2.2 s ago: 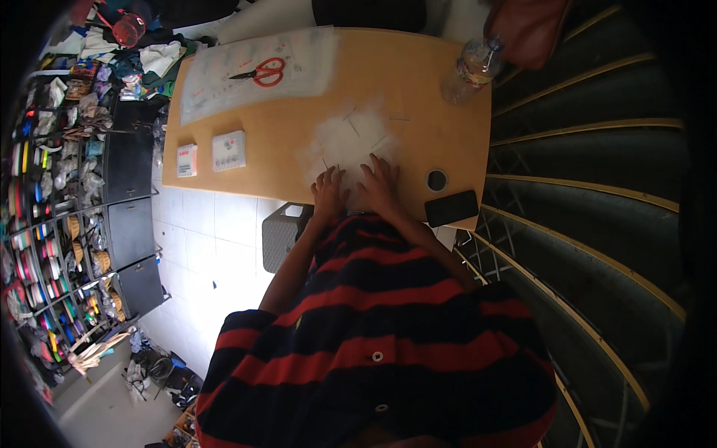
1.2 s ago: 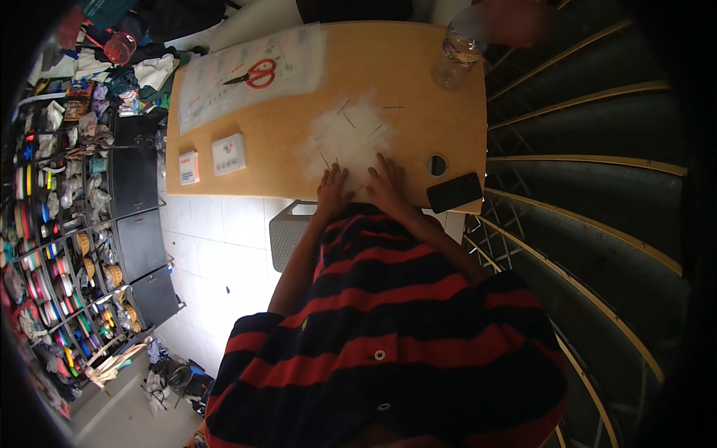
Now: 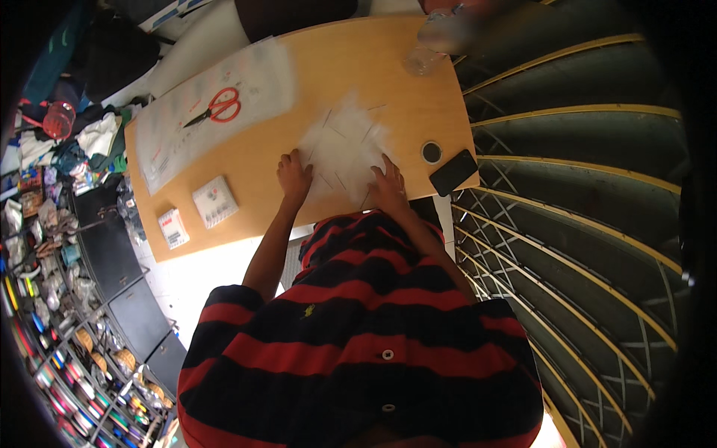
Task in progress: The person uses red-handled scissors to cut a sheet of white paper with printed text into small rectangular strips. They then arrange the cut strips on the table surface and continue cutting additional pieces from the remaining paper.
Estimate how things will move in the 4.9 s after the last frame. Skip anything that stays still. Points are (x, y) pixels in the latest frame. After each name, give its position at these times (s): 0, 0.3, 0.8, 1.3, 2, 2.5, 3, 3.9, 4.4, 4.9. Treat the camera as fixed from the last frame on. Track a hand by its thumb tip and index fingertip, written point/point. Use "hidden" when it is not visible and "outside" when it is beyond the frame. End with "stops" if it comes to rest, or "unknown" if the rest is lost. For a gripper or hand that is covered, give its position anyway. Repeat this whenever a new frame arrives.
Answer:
left hand: (309, 167)/(296, 152) (308, 167)/(295, 150) (307, 165)/(298, 149) (310, 164)/(300, 148) (311, 165)/(300, 149) (340, 181)/(324, 149) (336, 177)/(335, 155) (301, 171)/(305, 166) (352, 154)/(337, 133) (337, 141)/(318, 128)
right hand: (370, 187)/(374, 168) (368, 183)/(371, 164) (366, 189)/(371, 170) (371, 191)/(377, 173) (369, 187)/(372, 169) (365, 193)/(372, 163) (360, 161)/(351, 144) (353, 142)/(352, 144) (374, 147)/(380, 142) (357, 157)/(367, 148)

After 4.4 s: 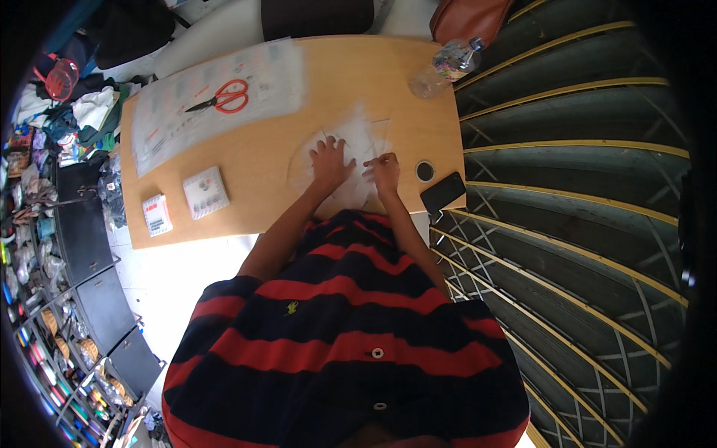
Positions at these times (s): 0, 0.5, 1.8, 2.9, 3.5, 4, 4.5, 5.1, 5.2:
red-handled scissors: (216, 101) (216, 101) (216, 101) (216, 101) (220, 104) (240, 105) (312, 144) (333, 162) (332, 162)
left hand: (350, 164)/(339, 142) (337, 150)/(321, 134) (341, 162)/(326, 140) (253, 123)/(244, 109) (232, 113)/(225, 94) (250, 121)/(251, 94) (262, 102)/(255, 81) (209, 117)/(204, 86) (210, 117)/(204, 88)
right hand: (373, 160)/(378, 157) (354, 169)/(364, 161) (356, 166)/(371, 157) (380, 168)/(391, 155) (363, 165)/(365, 150) (343, 160)/(340, 157) (323, 186)/(322, 180) (345, 215)/(345, 196) (344, 214)/(345, 197)

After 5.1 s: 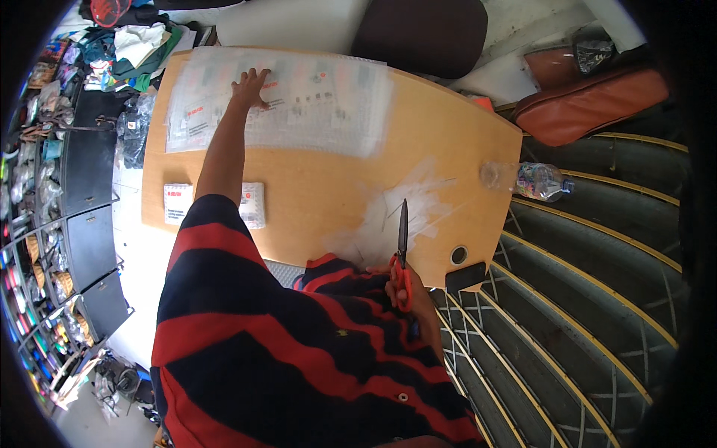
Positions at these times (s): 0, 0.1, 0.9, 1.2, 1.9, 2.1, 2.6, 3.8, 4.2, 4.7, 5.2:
red-handled scissors: (401, 258) (401, 258) (418, 230) (436, 264) (442, 302) (443, 336) (429, 341) (432, 348) (426, 334) (432, 346) (434, 349)
translucent white printed sheet with red logos: (276, 114) (276, 115) (350, 219) (364, 234) (383, 260) (402, 266) (425, 285) (411, 283) (411, 279) (409, 282) (412, 289)
left hand: (263, 109)/(268, 72) (264, 109)/(268, 74) (340, 177)/(344, 180) (380, 195)/(398, 176) (378, 265)/(378, 239) (394, 268)/(400, 247) (415, 294)/(421, 272) (405, 288)/(413, 264) (403, 288)/(413, 266) (402, 293)/(414, 271) (403, 294)/(418, 272)
right hand: (388, 301)/(393, 279) (388, 301)/(393, 281) (381, 243)/(400, 213) (387, 258)/(411, 267) (410, 302)/(415, 298) (421, 345)/(414, 333) (409, 339)/(401, 345) (411, 380)/(406, 343) (396, 349)/(406, 344) (418, 383)/(411, 346) (416, 379)/(414, 348)

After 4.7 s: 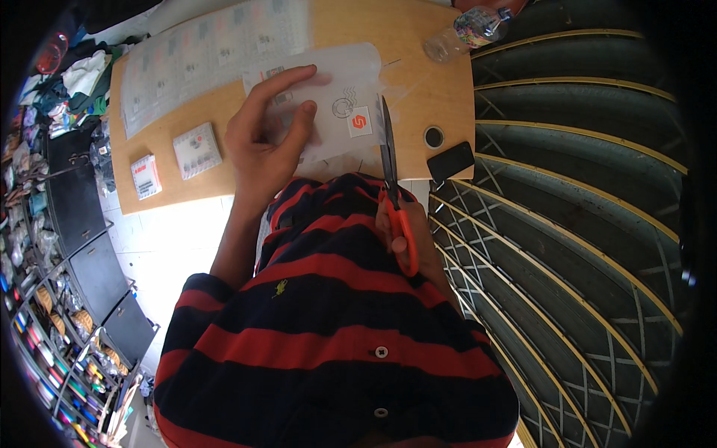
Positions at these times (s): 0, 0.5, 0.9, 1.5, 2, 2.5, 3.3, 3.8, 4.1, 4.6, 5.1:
red-handled scissors: (393, 187) (394, 186) (393, 184) (396, 184) (397, 188) (397, 185) (400, 188) (402, 189) (402, 189) (404, 191) (413, 210)
translucent white printed sheet with red logos: (323, 105) (327, 108) (330, 109) (338, 119) (345, 123) (347, 124) (350, 119) (349, 119) (351, 120) (357, 123) (373, 130)
left hand: (312, 112)/(306, 74) (311, 109)/(304, 67) (316, 109)/(300, 62) (331, 121)/(318, 83) (335, 125)/(334, 95) (339, 130)/(341, 109) (341, 142)/(346, 126) (340, 147)/(347, 132) (347, 150)/(352, 136) (347, 158)/(355, 144) (362, 169)/(370, 158)
right hand: (400, 255)/(391, 225) (392, 245)/(393, 224) (379, 227)/(387, 220) (398, 238)/(392, 226) (383, 244)/(389, 229) (373, 231)/(386, 229) (367, 236)/(389, 231) (370, 238)/(389, 233) (373, 236)/(391, 234) (379, 231)/(389, 233) (410, 225)/(386, 230)

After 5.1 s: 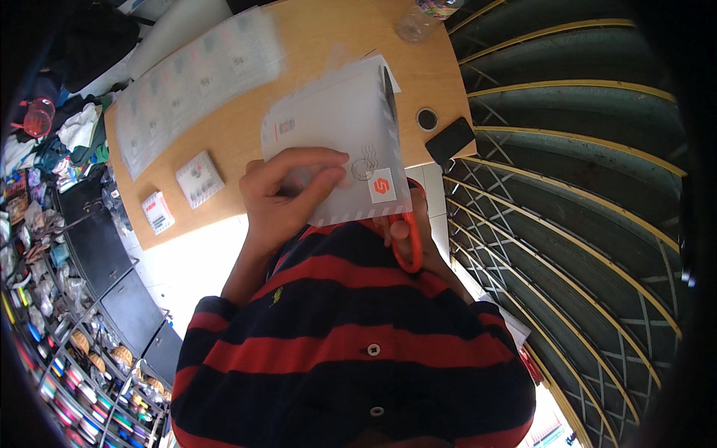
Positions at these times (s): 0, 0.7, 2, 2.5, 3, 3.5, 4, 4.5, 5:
red-handled scissors: (403, 202) (405, 183) (412, 188) (415, 179) (417, 184) (416, 179) (417, 171) stops
translucent white printed sheet with red logos: (336, 132) (333, 136) (343, 139) (351, 144) (351, 144) (349, 144) (348, 135) (350, 132) (349, 128)
left hand: (335, 172)/(338, 160) (332, 178)/(339, 168) (350, 194)/(357, 185) (358, 203)/(365, 193) (361, 209)/(367, 203) (353, 208)/(362, 193) (255, 142)/(289, 97) (333, 122)/(332, 109) (337, 136)/(338, 124)
right hand: (397, 218)/(382, 225) (392, 212)/(380, 219) (384, 205)/(383, 211) (378, 207)/(370, 198) (384, 208)/(382, 204) (391, 205)/(402, 211) (411, 224)/(414, 218) (396, 216)/(406, 215) (407, 229)/(397, 212)

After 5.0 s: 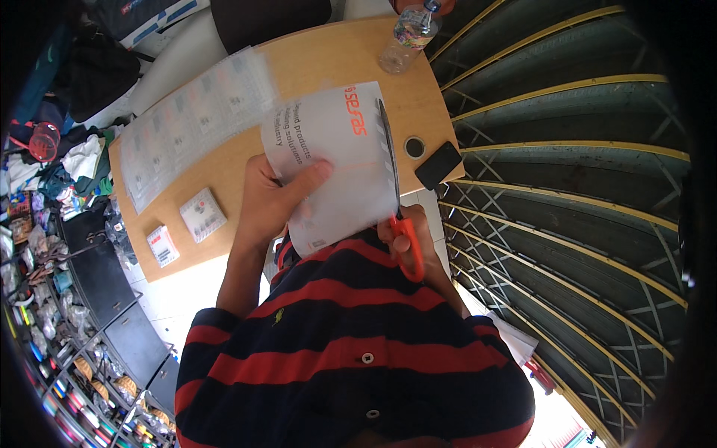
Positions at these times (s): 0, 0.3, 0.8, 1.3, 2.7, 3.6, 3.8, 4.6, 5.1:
translucent white printed sheet with red logos: (336, 162) (337, 171) (336, 178) (336, 187) (342, 191) (347, 191) stops
left hand: (326, 170)/(327, 160) (328, 175)/(328, 165) (327, 184)/(326, 169) (329, 190)/(329, 173) (341, 208)/(342, 199) (347, 215)/(347, 210) (349, 215)/(349, 212) (351, 228)/(354, 218) (353, 231)/(356, 219)
right hand: (395, 249)/(387, 236) (372, 242)/(375, 234) (368, 238)/(394, 242) (389, 246)/(394, 237) (379, 228)/(387, 237) (381, 212)/(388, 224) (387, 209)/(389, 220) (404, 214)/(383, 213) (399, 208)/(380, 212)

